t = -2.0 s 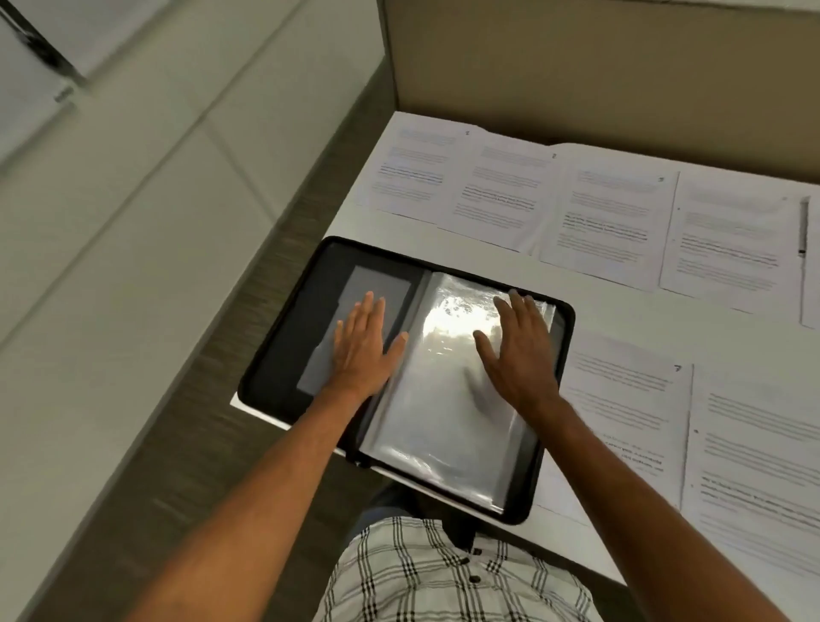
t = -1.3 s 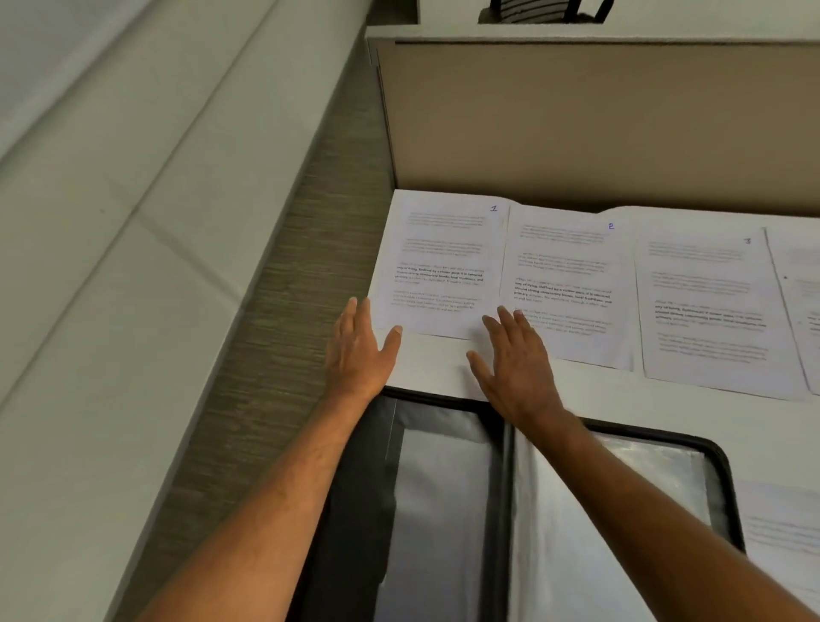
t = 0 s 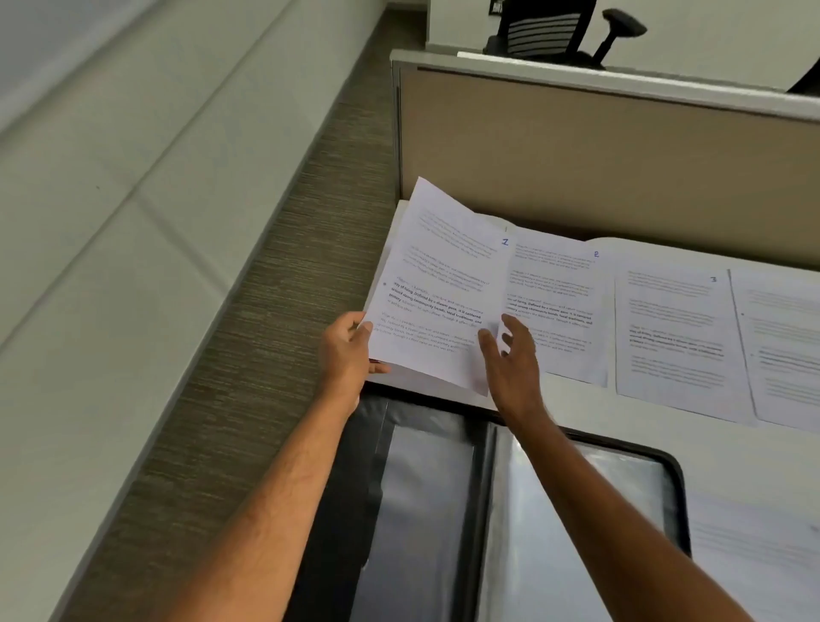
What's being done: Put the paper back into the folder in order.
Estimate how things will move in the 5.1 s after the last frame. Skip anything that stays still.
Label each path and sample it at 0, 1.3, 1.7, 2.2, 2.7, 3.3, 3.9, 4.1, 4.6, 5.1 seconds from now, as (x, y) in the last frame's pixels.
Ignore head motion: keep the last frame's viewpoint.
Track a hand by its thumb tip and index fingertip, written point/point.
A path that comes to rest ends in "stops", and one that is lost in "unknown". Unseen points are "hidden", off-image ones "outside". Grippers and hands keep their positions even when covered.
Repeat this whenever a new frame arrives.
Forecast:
printed sheet numbered 1: (438, 287) (722, 490) (708, 478) (716, 440) (738, 408) (696, 347) (637, 358) (641, 359) (628, 363) (622, 362)
clear plastic sleeve: (583, 545) (583, 545) (583, 545) (579, 610) (574, 604) (575, 603) (575, 599) (575, 600) (570, 597) (569, 595)
left hand: (367, 328)/(374, 324) (556, 509)/(554, 487) (534, 490)/(533, 450) (549, 476)/(555, 478) (563, 457)/(565, 451) (572, 462)/(576, 467) (575, 456)/(575, 452) (577, 455)/(576, 450) (558, 452)/(550, 445) (517, 442)/(533, 443)
right hand: (487, 332)/(508, 318) (779, 561)/(778, 538) (755, 531)/(763, 518) (754, 493)/(764, 480) (743, 469)/(744, 454) (688, 410)/(689, 403) (656, 415)/(655, 401) (662, 415)/(662, 395) (656, 420)/(648, 396) (654, 419)/(641, 393)

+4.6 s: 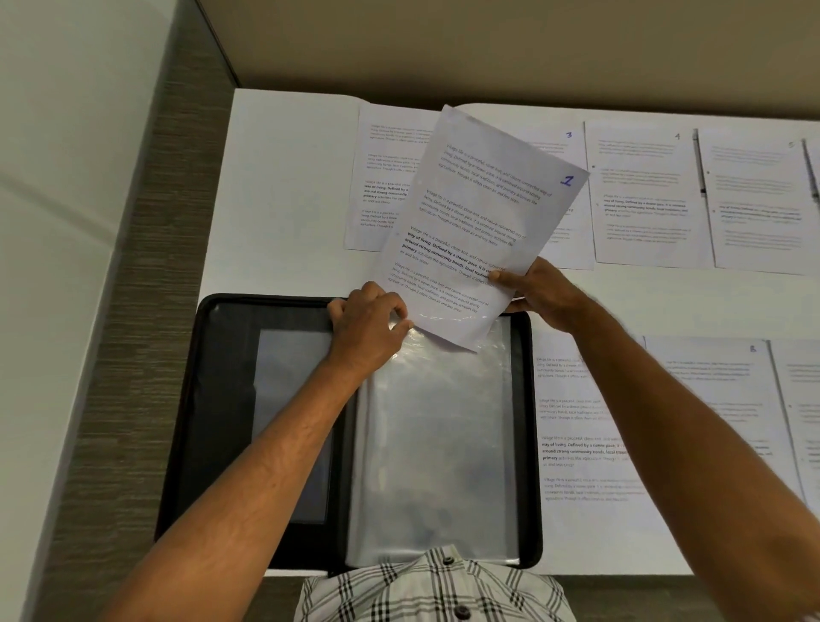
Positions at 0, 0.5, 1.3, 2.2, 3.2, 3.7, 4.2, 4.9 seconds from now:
printed sheet numbered 1: (477, 228) (473, 229) (458, 256) (466, 247) (466, 241) (464, 238) stops
left hand: (409, 322)/(403, 316) (373, 321)/(389, 319) (369, 288)/(369, 298) (372, 295)/(369, 300) (376, 301)/(361, 309) (375, 301)/(360, 302) (399, 320)/(395, 311) (391, 315)/(382, 313)

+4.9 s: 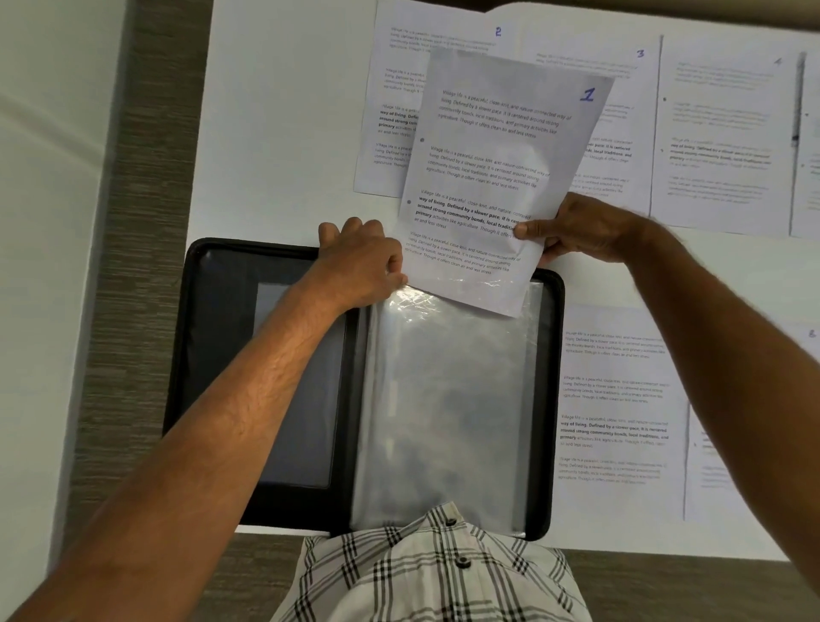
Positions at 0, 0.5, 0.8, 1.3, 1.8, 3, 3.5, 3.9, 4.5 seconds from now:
printed sheet numbered 1: (495, 181) (485, 183) (477, 195) (484, 187) (478, 193) (471, 198) (464, 225) (465, 242) (458, 269)
left hand: (406, 275)/(396, 272) (364, 251)/(382, 248) (388, 268)/(381, 249) (408, 269)/(403, 222) (408, 300)/(395, 286) (401, 236)/(391, 222) (397, 227)/(391, 239) (398, 224)/(385, 239) (395, 223)/(379, 241)
right hand: (519, 234)/(506, 217) (514, 237)/(501, 219) (513, 239)/(499, 221) (515, 238)/(499, 218) (511, 238)/(498, 217) (511, 244)/(494, 221) (509, 228)/(502, 227) (506, 251)/(498, 237) (504, 241)/(496, 235)

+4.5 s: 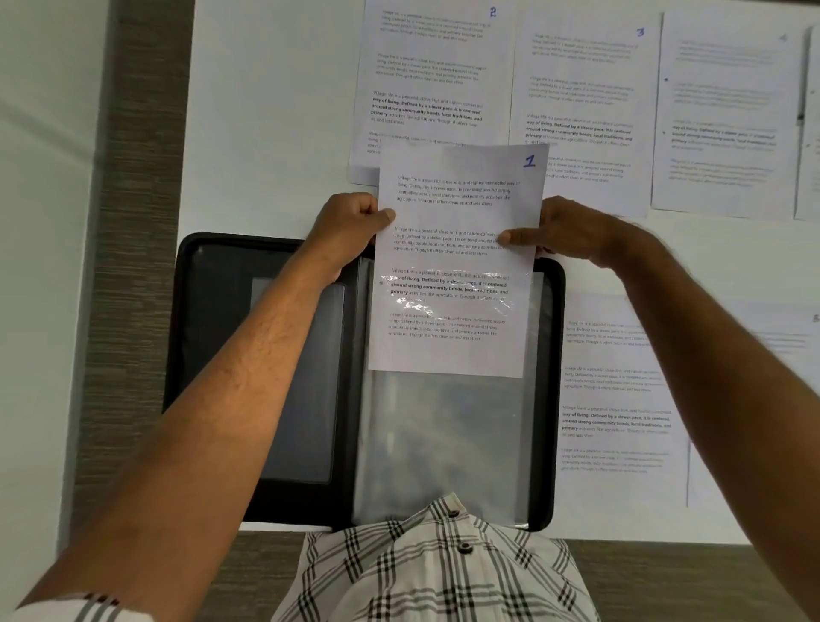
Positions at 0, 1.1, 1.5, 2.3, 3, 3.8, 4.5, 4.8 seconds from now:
printed sheet numbered 1: (456, 260) (451, 316) (448, 331) (444, 370) (439, 396) (452, 391) (265, 418) (269, 394)
clear plastic sleeve: (446, 394) (446, 394) (446, 394) (446, 394) (446, 394) (452, 392) (269, 414) (273, 385)
left hand: (391, 214)/(375, 233) (391, 225)/(379, 234) (388, 219)/(391, 218) (404, 252)/(401, 253) (410, 287)/(399, 278) (412, 417)/(399, 379) (172, 378)/(250, 367) (199, 365)/(198, 354)
right hand: (503, 231)/(495, 224) (501, 233)/(501, 236) (504, 241)/(503, 247) (476, 268)/(478, 274) (453, 293)/(489, 299) (509, 406)/(498, 402) (275, 432)/(244, 433) (246, 434)/(249, 413)

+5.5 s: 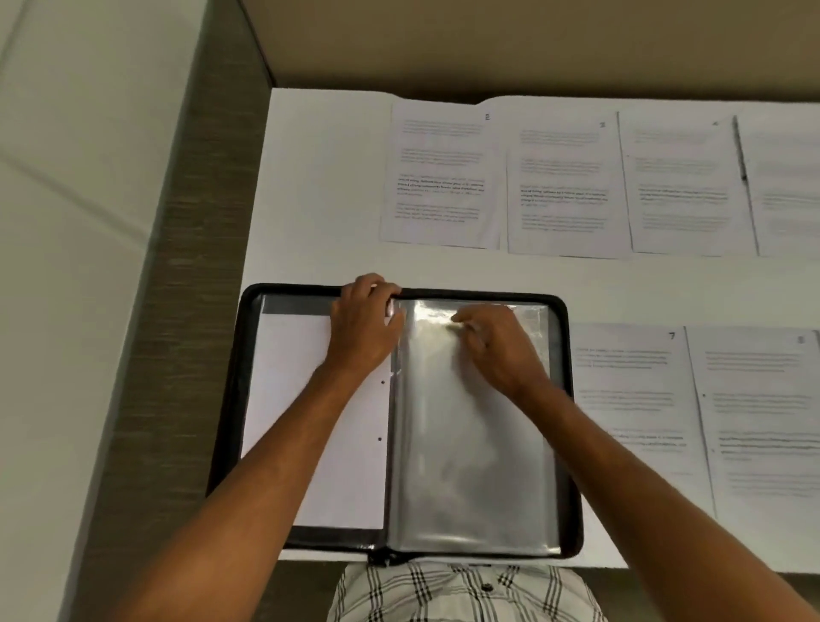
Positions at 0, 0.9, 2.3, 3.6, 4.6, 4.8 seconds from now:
printed sheet numbered 2: (443, 173) (445, 172) (589, 256) (609, 235) (531, 198) (522, 208)
left hand: (398, 313)/(395, 294) (411, 198)/(410, 205) (445, 351)/(433, 317) (465, 333)/(458, 321) (452, 302)/(451, 306) (454, 301)/(453, 305)
right hand: (469, 331)/(457, 322) (458, 244)/(468, 218) (600, 287)/(606, 280) (589, 287)/(596, 272) (527, 258)/(531, 246) (525, 267)/(524, 251)

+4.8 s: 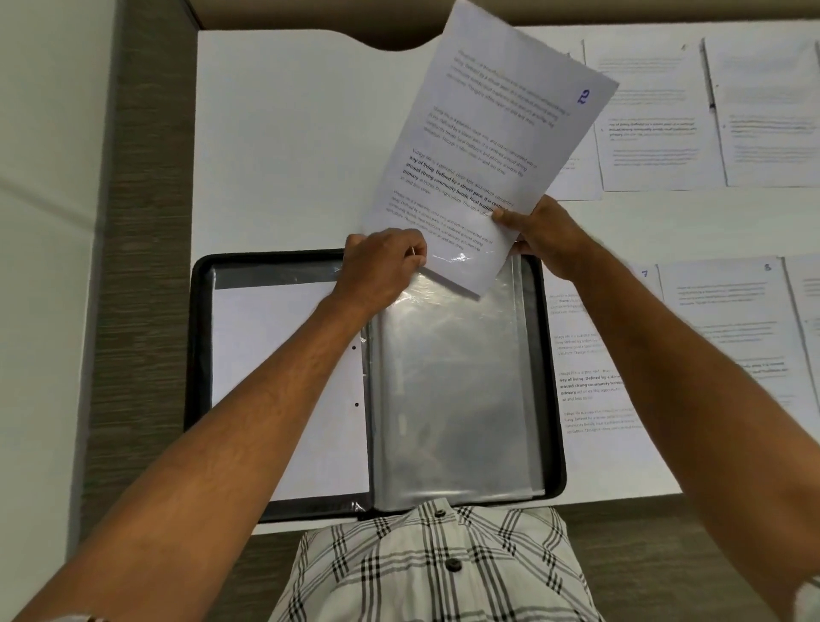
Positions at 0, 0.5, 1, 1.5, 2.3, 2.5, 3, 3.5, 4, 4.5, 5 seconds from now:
printed sheet numbered 2: (487, 150) (479, 159) (478, 158) (473, 161) (472, 169) (464, 175) (439, 216) (441, 238) (441, 268) (443, 296) (445, 321)
left hand: (421, 256)/(421, 260) (416, 263)/(404, 259) (391, 272)/(382, 262) (364, 246)/(377, 246) (375, 251)/(367, 254) (380, 239)/(374, 241) (375, 237)/(364, 244) (375, 217)/(373, 227) (379, 218)/(372, 232) (386, 222)/(371, 230) (384, 226)/(387, 229)
right hand: (493, 214)/(491, 196) (491, 217)/(486, 201) (489, 215)/(483, 198) (491, 215)/(483, 198) (495, 219)/(488, 204) (491, 223)/(483, 206) (475, 227)/(471, 218) (476, 230)/(470, 220) (478, 230)/(476, 227) (478, 230)/(484, 233) (481, 234)/(483, 238)

